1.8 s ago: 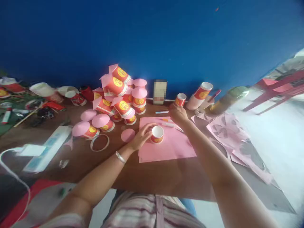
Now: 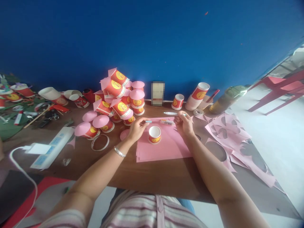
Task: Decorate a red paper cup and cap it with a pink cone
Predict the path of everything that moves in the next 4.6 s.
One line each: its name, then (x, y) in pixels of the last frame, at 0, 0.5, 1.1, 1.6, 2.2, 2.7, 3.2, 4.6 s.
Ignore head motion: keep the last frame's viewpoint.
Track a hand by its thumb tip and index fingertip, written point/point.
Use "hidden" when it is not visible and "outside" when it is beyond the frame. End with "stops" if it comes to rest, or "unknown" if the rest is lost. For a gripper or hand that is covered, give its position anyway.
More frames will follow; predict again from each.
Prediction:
red paper cup with yellow emblem: (155, 135) (155, 135) (151, 126) (152, 126) (152, 125) (151, 129) stops
white marker with green end: (173, 114) (176, 116) (172, 121) (166, 127) (173, 138) (170, 143) (169, 148) (171, 144)
small marker cap: (149, 122) (161, 124) stops
left hand: (149, 123)/(150, 121) (149, 120)/(152, 117) (149, 121)/(155, 120) (147, 120)/(156, 124) (146, 120)/(153, 123) (148, 123)/(156, 125) stops
right hand: (178, 112)/(181, 116) (183, 109)/(182, 115) (175, 114)/(176, 121) (165, 123)/(167, 130) (163, 135)/(162, 136) (159, 138)/(160, 140) (159, 142)/(157, 143) (160, 140)/(160, 140)

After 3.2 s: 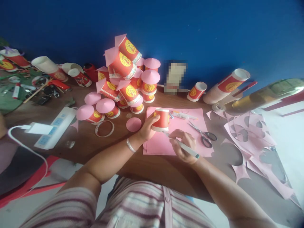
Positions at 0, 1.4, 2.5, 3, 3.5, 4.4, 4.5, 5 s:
right hand: (172, 139)/(170, 139) (172, 135)/(173, 136) (169, 136)/(170, 139) (170, 135)/(170, 138) (170, 135)/(169, 137) (170, 132)/(169, 136) stops

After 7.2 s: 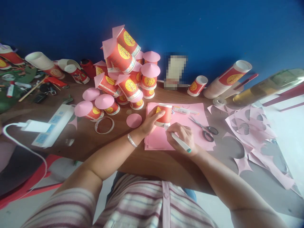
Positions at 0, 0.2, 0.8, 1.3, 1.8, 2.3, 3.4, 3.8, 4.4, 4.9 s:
right hand: (169, 130)/(168, 134) (168, 131)/(168, 134) (169, 130)/(169, 134) (173, 127)/(172, 130) (174, 125)/(172, 129) (174, 126)/(173, 131) (170, 130)/(169, 134) (170, 130)/(169, 134) (169, 131)/(169, 134) (172, 127)/(171, 131)

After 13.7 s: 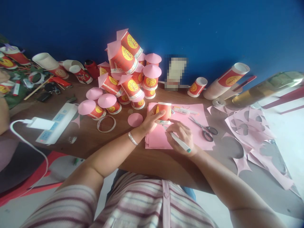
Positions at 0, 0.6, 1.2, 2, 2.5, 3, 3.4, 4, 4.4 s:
right hand: (167, 131)/(166, 134) (168, 131)/(167, 133) (169, 130)/(167, 131) (169, 128)/(168, 131) (171, 126)/(170, 129) stops

